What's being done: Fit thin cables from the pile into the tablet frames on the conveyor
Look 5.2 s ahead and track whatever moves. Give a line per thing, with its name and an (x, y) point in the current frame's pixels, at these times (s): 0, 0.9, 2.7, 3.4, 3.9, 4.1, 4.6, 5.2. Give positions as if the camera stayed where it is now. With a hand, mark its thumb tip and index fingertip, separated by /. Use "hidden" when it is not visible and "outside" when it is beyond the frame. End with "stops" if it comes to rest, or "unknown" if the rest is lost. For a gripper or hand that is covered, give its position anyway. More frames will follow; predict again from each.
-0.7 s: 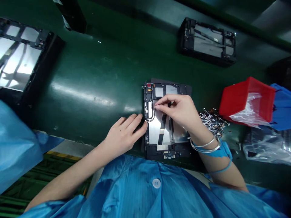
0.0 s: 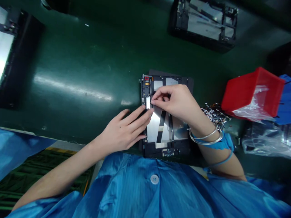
black tablet frame with silver panel: (206, 21) (206, 21) hidden (170, 117) (195, 147) (189, 141) (180, 142) (180, 142)
left hand: (146, 133)/(150, 119) (147, 115)/(154, 106) unknown
right hand: (153, 101)/(151, 102) (194, 113)/(190, 110) outside outside (282, 95)/outside (283, 89)/outside outside outside

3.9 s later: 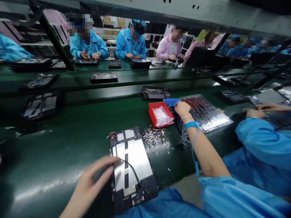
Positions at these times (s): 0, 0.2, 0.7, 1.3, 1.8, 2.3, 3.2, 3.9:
thin black cable: hidden hidden hidden (189, 106) (141, 125) (138, 129) stops
left hand: (114, 170)/(120, 162) (120, 131)/(121, 127) (131, 125)/(135, 121) (133, 127)/(138, 123) (140, 130)/(141, 135) (138, 132)/(144, 128) (137, 128)/(140, 133) (138, 130)/(141, 134)
right hand: (172, 107)/(176, 104) (170, 105)/(175, 102) (177, 105)/(175, 106) (190, 105)/(188, 104) (145, 123)/(138, 125) (141, 128)/(137, 127) (153, 118)/(149, 117) (159, 116)/(154, 112)

